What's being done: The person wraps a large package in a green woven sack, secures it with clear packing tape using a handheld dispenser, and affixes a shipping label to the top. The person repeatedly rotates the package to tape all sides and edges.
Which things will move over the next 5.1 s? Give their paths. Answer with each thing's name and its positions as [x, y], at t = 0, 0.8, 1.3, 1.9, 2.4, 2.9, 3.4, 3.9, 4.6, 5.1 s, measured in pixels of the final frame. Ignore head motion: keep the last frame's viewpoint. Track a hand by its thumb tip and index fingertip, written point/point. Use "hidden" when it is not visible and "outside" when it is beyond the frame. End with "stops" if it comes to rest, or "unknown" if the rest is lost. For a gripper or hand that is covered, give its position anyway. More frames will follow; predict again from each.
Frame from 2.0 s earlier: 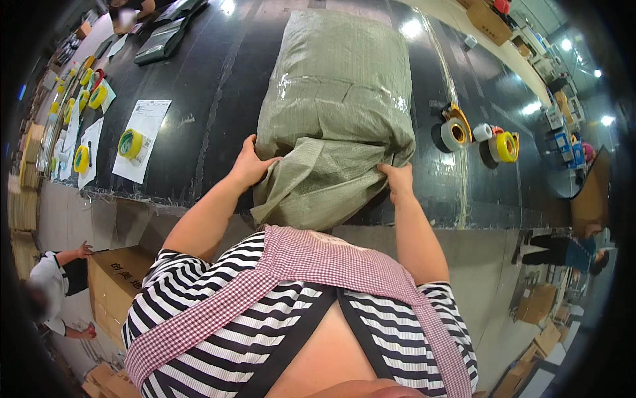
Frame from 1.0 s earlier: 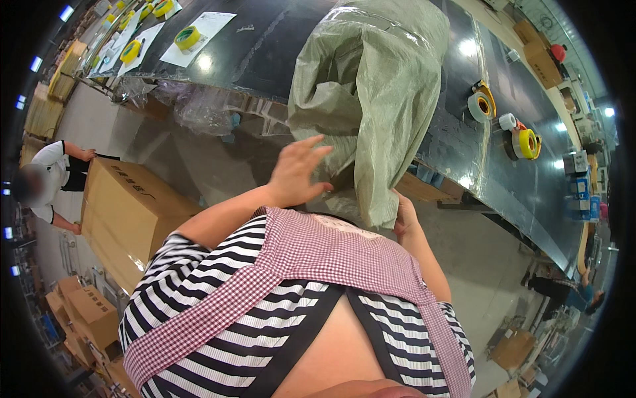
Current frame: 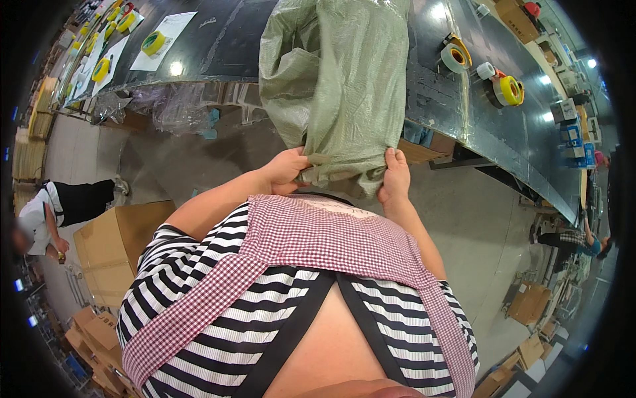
package in green woven sack: [338, 75] [339, 53] [344, 49] [332, 42] [328, 51] [330, 55] [327, 55] [334, 49] stops
left hand: [317, 160]/[325, 154] [304, 176]/[322, 179] [307, 96]/[312, 85] [219, 72]/[221, 75] [239, 89]/[252, 78] [317, 173]/[316, 142] [267, 167]/[246, 146] [238, 145]/[235, 135] [261, 165]/[274, 161] [357, 140]/[363, 130]
right hand: [389, 148]/[384, 150] [374, 178]/[368, 179] [410, 164]/[414, 156] [385, 110]/[383, 95] [308, 125]/[302, 124] [331, 127]/[308, 126] [404, 108]/[379, 94] [398, 116]/[375, 96] [431, 132]/[436, 122] [344, 195]/[327, 159]

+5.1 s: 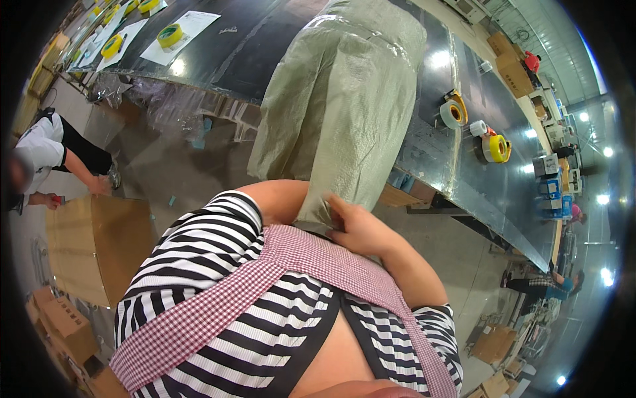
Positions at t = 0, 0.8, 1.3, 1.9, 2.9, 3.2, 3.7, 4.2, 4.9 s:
package in green woven sack: [346, 95] [336, 95] [346, 83] [351, 96] [355, 64] [362, 54] [351, 91] [364, 66] [339, 110]
left hand: [347, 181]/[354, 172] [256, 210]/[262, 211] [271, 189]/[273, 184] [239, 204]/[256, 186] [309, 98]/[331, 82] [315, 79]/[326, 71] [255, 96]/[265, 83] [264, 2]/outside [290, 16]/[290, 22]
right hand: [333, 236]/[322, 198] [322, 211]/[316, 198] [327, 214]/[327, 208] [370, 242]/[360, 220] [371, 112]/[366, 96] [391, 88]/[382, 90] [391, 191]/[378, 179] [473, 102]/[463, 89] [411, 85]/[409, 91]

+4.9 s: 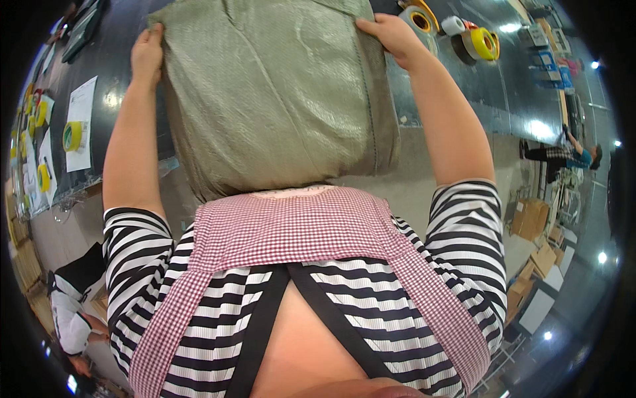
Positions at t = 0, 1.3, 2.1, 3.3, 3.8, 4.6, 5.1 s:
package in green woven sack: [278, 99] [273, 63] [274, 63] [277, 53] [273, 61] [273, 61] [277, 64]
orange dispenser with clear tape: [418, 20] [418, 20] [418, 20] outside outside outside outside
left hand: [159, 25]/[166, 28] [191, 4]/[188, 8] [191, 11]/[181, 22] outside outside outside [193, 31]/[188, 29]
right hand: [356, 20]/[357, 26] outside outside outside outside outside outside

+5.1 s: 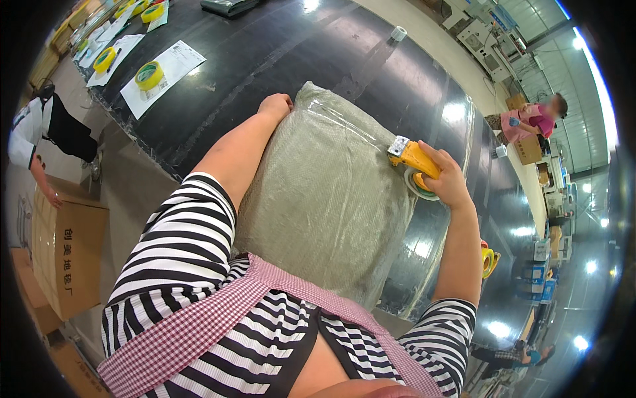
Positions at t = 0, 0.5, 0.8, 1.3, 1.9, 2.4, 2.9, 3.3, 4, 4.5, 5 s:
package in green woven sack: [323, 194] [326, 193] [331, 195] [338, 206] [330, 195] [328, 192] [332, 197] [325, 193] [315, 191] stops
orange dispenser with clear tape: [416, 165] [419, 170] [420, 169] [457, 213] [416, 196] [437, 212] [456, 228] [438, 267] [427, 281] [371, 272] [440, 264]
left hand: [293, 110]/[291, 103] [297, 104]/[291, 108] [338, 93]/[334, 88] [386, 157]/[384, 128] [397, 201]/[396, 191] [402, 195]/[404, 194] [398, 208]/[395, 195] [395, 201]/[389, 183] [442, 242]/[430, 259] [337, 226]/[339, 227] [237, 124]/[235, 131]
right hand: [428, 180]/[424, 145] [427, 179]/[424, 145] [426, 180]/[423, 146] [462, 227]/[459, 198] [424, 193]/[419, 183] [411, 180]/[411, 178] [456, 232]/[464, 212] [439, 273]/[447, 262] [423, 294]/[448, 273] [385, 286]/[389, 269] [442, 277]/[449, 254]

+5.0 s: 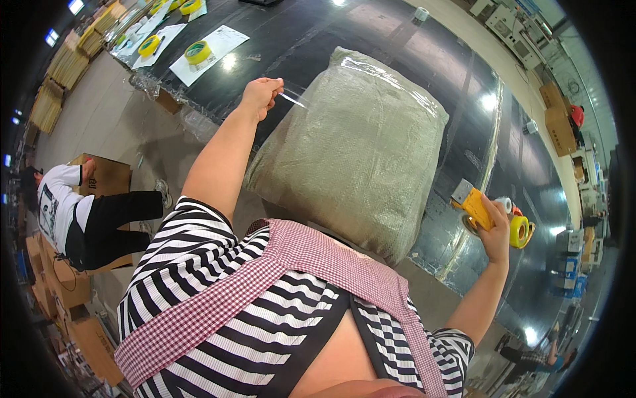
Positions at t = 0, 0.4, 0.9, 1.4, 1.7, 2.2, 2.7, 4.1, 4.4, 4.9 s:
package in green woven sack: [353, 151] [352, 152] [354, 151] [355, 149] [356, 139] [353, 146] [368, 149] [366, 226] stops
orange dispenser with clear tape: [473, 207] [440, 200] [448, 206] [449, 193] [443, 190] [446, 196] [447, 207] [434, 301] [469, 314] [504, 328]
left hand: [281, 82]/[279, 87] [292, 107]/[285, 108] [290, 97]/[293, 96] [300, 97]/[303, 110] [299, 94]/[305, 107] [275, 139]/[283, 159] [277, 162]/[284, 171] [414, 235]/[437, 226] [413, 230]/[436, 221] unknown
right hand: [477, 224]/[481, 196] [453, 215]/[451, 189] [430, 226]/[435, 221] [455, 191]/[445, 193] [451, 176]/[438, 196] [437, 197]/[440, 192] [430, 195]/[434, 195] [446, 300]/[443, 291] [479, 318]/[483, 314] [508, 334]/[513, 330]

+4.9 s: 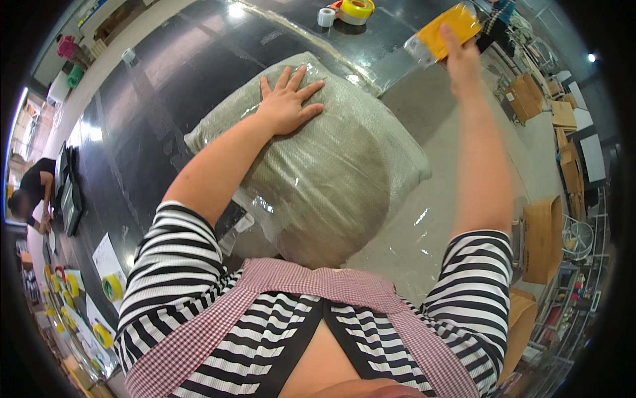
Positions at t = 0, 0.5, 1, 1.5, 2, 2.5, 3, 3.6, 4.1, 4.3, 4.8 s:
package in green woven sack: [318, 156] [314, 152] [320, 151] [318, 160] [317, 168] [313, 166] [319, 148] [315, 171] [310, 173] [311, 151] [314, 161]
orange dispenser with clear tape: [444, 35] [390, 108] [372, 120] [268, 246] [212, 262] [414, 87] [393, 111] [281, 242] [252, 264] [275, 264] [416, 101]
right hand: [450, 30]/[449, 26] [399, 95]/[389, 104] [365, 148]/[369, 130] [261, 263]/[266, 244] [213, 297]/[220, 268] [456, 55]/[422, 50] [411, 105]/[400, 107] [287, 250]/[296, 236] [245, 289]/[250, 264] [293, 293]/[317, 226] [438, 95]/[426, 92]

